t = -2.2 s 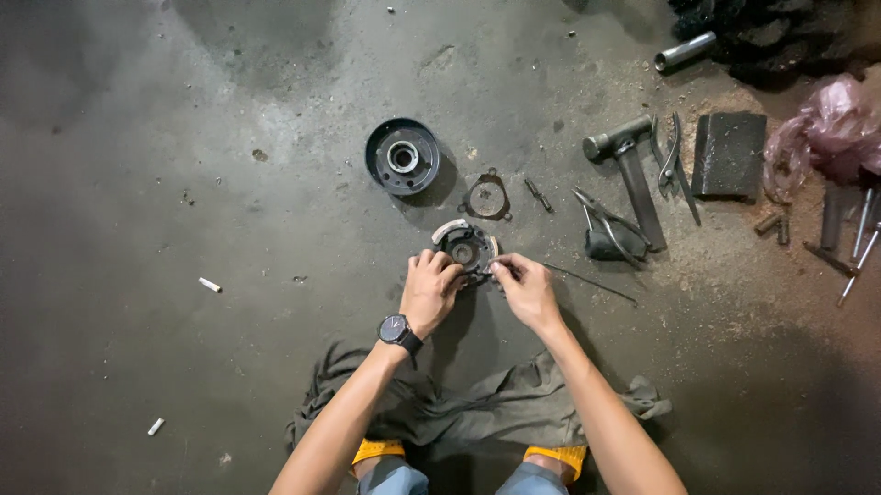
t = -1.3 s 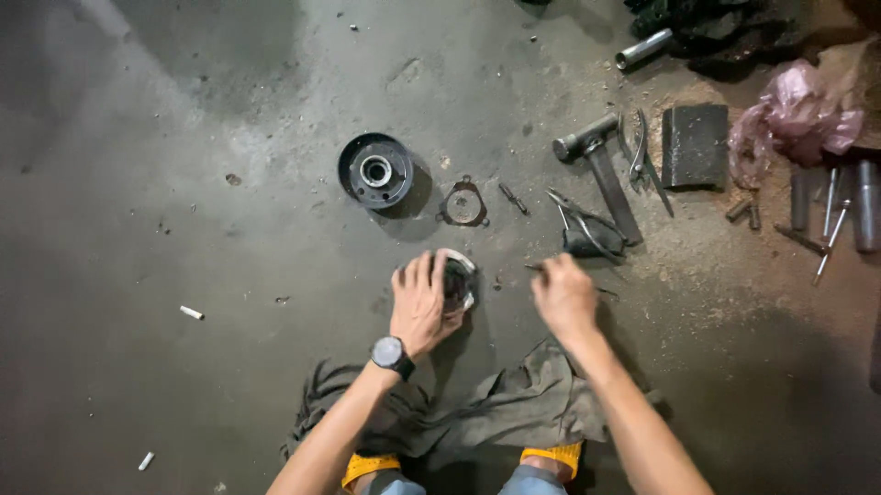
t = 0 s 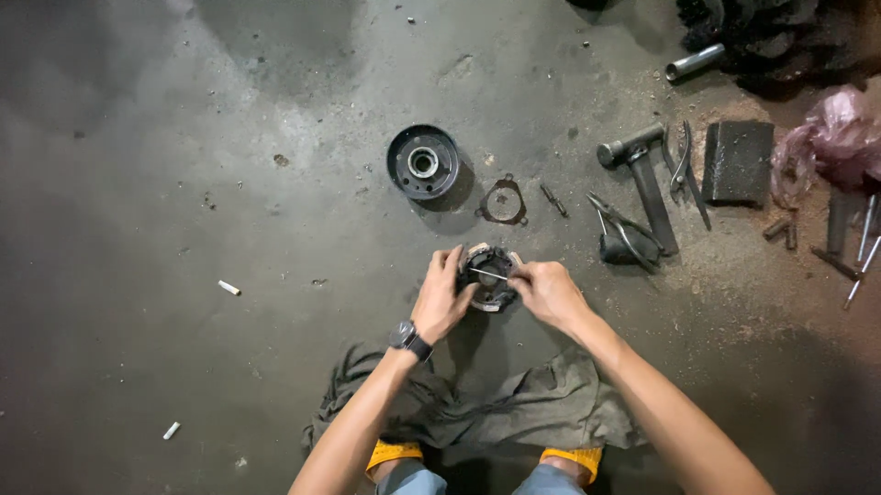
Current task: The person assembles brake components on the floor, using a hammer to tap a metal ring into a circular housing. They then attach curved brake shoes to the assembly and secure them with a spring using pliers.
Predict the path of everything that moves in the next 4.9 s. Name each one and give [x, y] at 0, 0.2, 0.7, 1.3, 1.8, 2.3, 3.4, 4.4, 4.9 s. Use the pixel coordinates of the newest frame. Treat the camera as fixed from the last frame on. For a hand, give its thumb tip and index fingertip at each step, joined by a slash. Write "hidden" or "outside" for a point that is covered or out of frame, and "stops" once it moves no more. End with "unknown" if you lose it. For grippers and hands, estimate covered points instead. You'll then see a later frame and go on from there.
thin metal hook rod: [515, 279] [508, 297] [502, 301] [500, 295] hidden hidden [538, 277] [545, 285] [580, 286]
small dark coil spring: [560, 208] [560, 208] [560, 208] [560, 208] [560, 208] hidden [501, 285] hidden hidden
left hand: [470, 282]/[459, 245] [475, 281]/[469, 247] [476, 280]/[468, 249] [475, 276]/[469, 254] [473, 278]/[468, 263] [472, 278]/[464, 262] [492, 289]/[492, 280] [468, 306]/[475, 296] [466, 304]/[482, 292]
right hand: [512, 282]/[511, 277] [507, 295]/[505, 293] [502, 301]/[502, 297] [499, 294]/[498, 293] [494, 286]/[501, 289] [522, 258]/[528, 255] [512, 286]/[509, 276] [518, 277]/[519, 274] [564, 272]/[567, 267]

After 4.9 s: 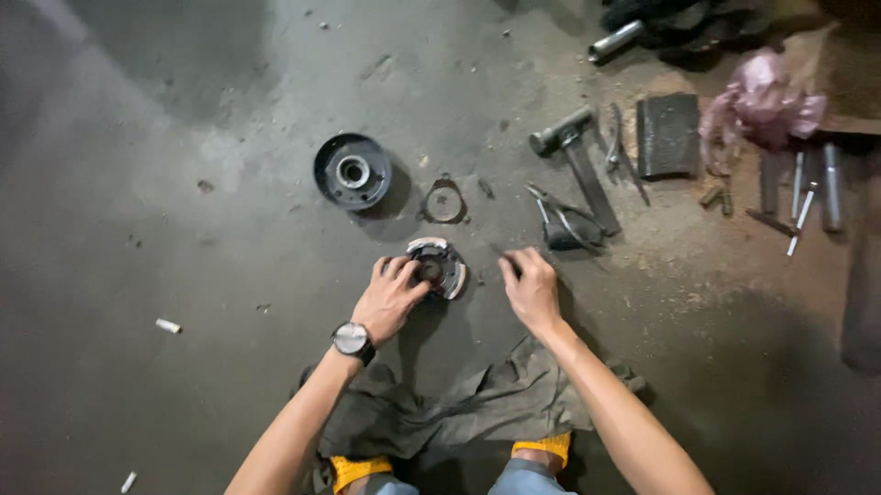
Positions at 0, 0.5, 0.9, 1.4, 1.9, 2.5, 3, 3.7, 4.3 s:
round three-shoe brake assembly: [434, 269] [434, 273] [440, 278] [440, 277] [436, 277] [432, 280] [438, 279] [441, 284] [445, 284]
thin metal hook rod: [520, 268] [519, 272] [519, 272] [519, 272] [519, 272] [529, 276] [469, 268] [462, 291] [451, 315]
needle-nose pliers: [564, 214] [559, 207] [570, 190] [464, 305] [551, 213] stops
left hand: [413, 300]/[427, 286] [413, 307]/[429, 291] [419, 309]/[435, 294] [421, 310]/[436, 294] [429, 299]/[397, 266] [411, 304]/[385, 249] [423, 303]/[404, 257] [426, 289]/[414, 259] [426, 287]/[416, 266]
right hand: [504, 257]/[508, 251] [551, 202]/[559, 190] [563, 199]/[568, 179] [469, 325]/[471, 306] [532, 249]/[547, 233] [526, 282]/[528, 279] [469, 273]/[474, 267] [463, 291]/[464, 284] [456, 313]/[454, 312]

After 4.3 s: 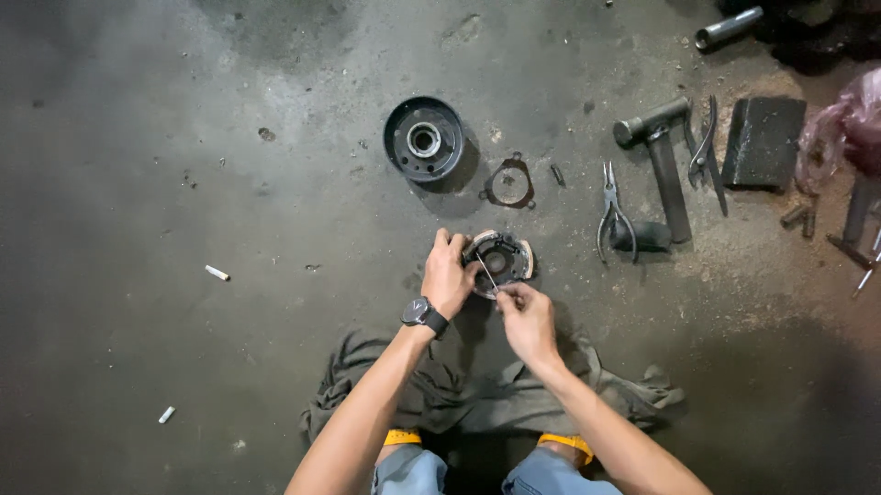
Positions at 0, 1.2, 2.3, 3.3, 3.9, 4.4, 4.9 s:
thin metal hook rod: [500, 296] [565, 281] [542, 290] [559, 293] [551, 277] [545, 264] [543, 302]
small dark coil spring: [557, 175] [557, 175] [501, 287] hidden hidden hidden hidden
left hand: [477, 264]/[469, 241] [490, 313]/[460, 278] [496, 308]/[499, 289] [467, 258]/[475, 247] [471, 248]/[486, 235] [460, 305]/[460, 296] [463, 278]/[466, 267]
right hand: [503, 294]/[499, 292] [548, 275]/[547, 268] [509, 290]/[503, 285] [536, 282]/[530, 274] [529, 267]/[525, 261] [528, 255]/[527, 245] [515, 297]/[506, 285]

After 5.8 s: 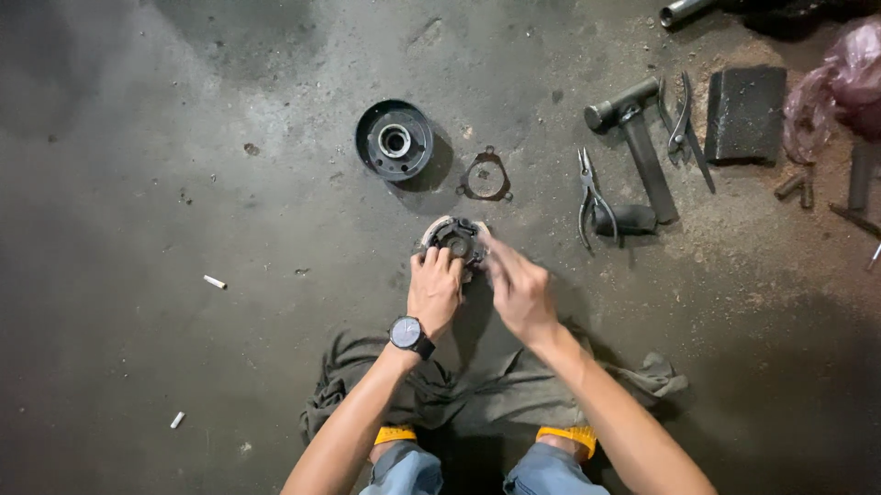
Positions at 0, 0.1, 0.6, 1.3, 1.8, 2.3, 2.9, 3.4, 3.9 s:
round three-shoe brake assembly: [456, 249] [456, 248] [474, 253] [452, 254] [457, 252] [453, 251] [458, 263] [457, 257] [464, 259]
thin metal hook rod: [497, 257] [484, 260] [551, 249] [545, 263] stops
needle-nose pliers: [592, 195] [592, 195] [592, 195] [589, 200] [588, 227] [498, 259] [521, 264] [502, 272] [565, 229]
black block-shaped tool with metal pin: [624, 220] [624, 220] [624, 220] [613, 212] [604, 205] [610, 210] stops
left hand: [459, 284]/[457, 267] [457, 282]/[456, 267] [471, 290]/[447, 256] [463, 277]/[457, 266] [466, 277]/[459, 271] [472, 282]/[462, 275] [467, 298]/[465, 285] [464, 286]/[463, 273] [464, 285]/[452, 262]
right hand: [492, 261]/[486, 240] [492, 271]/[482, 254] [534, 244]/[535, 236] [572, 191]/[593, 185] [578, 216]/[576, 208] [488, 276]/[488, 265] [506, 279]/[502, 276] [501, 287]/[503, 279] [554, 243]/[565, 240]

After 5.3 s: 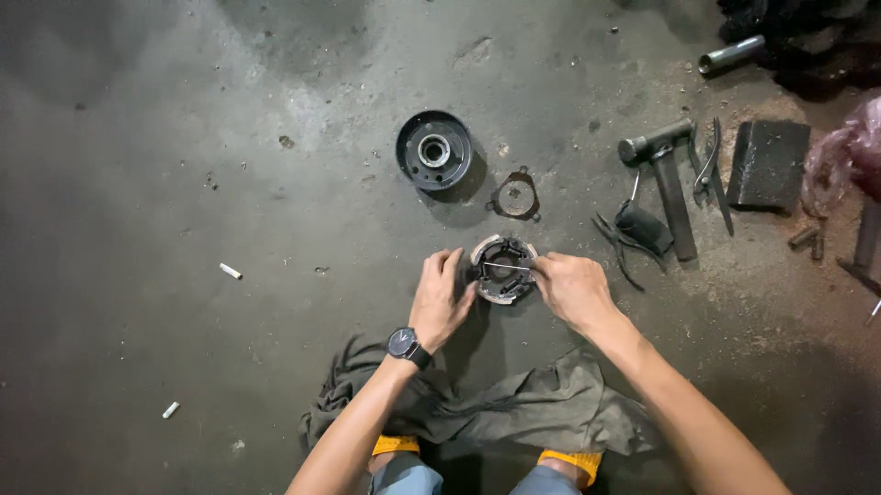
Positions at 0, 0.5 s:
thin metal hook rod: [530, 269] [514, 297]
left hand: [474, 287]/[458, 248] [486, 274]/[479, 248]
right hand: [537, 276]/[539, 271] [521, 303]/[520, 298]

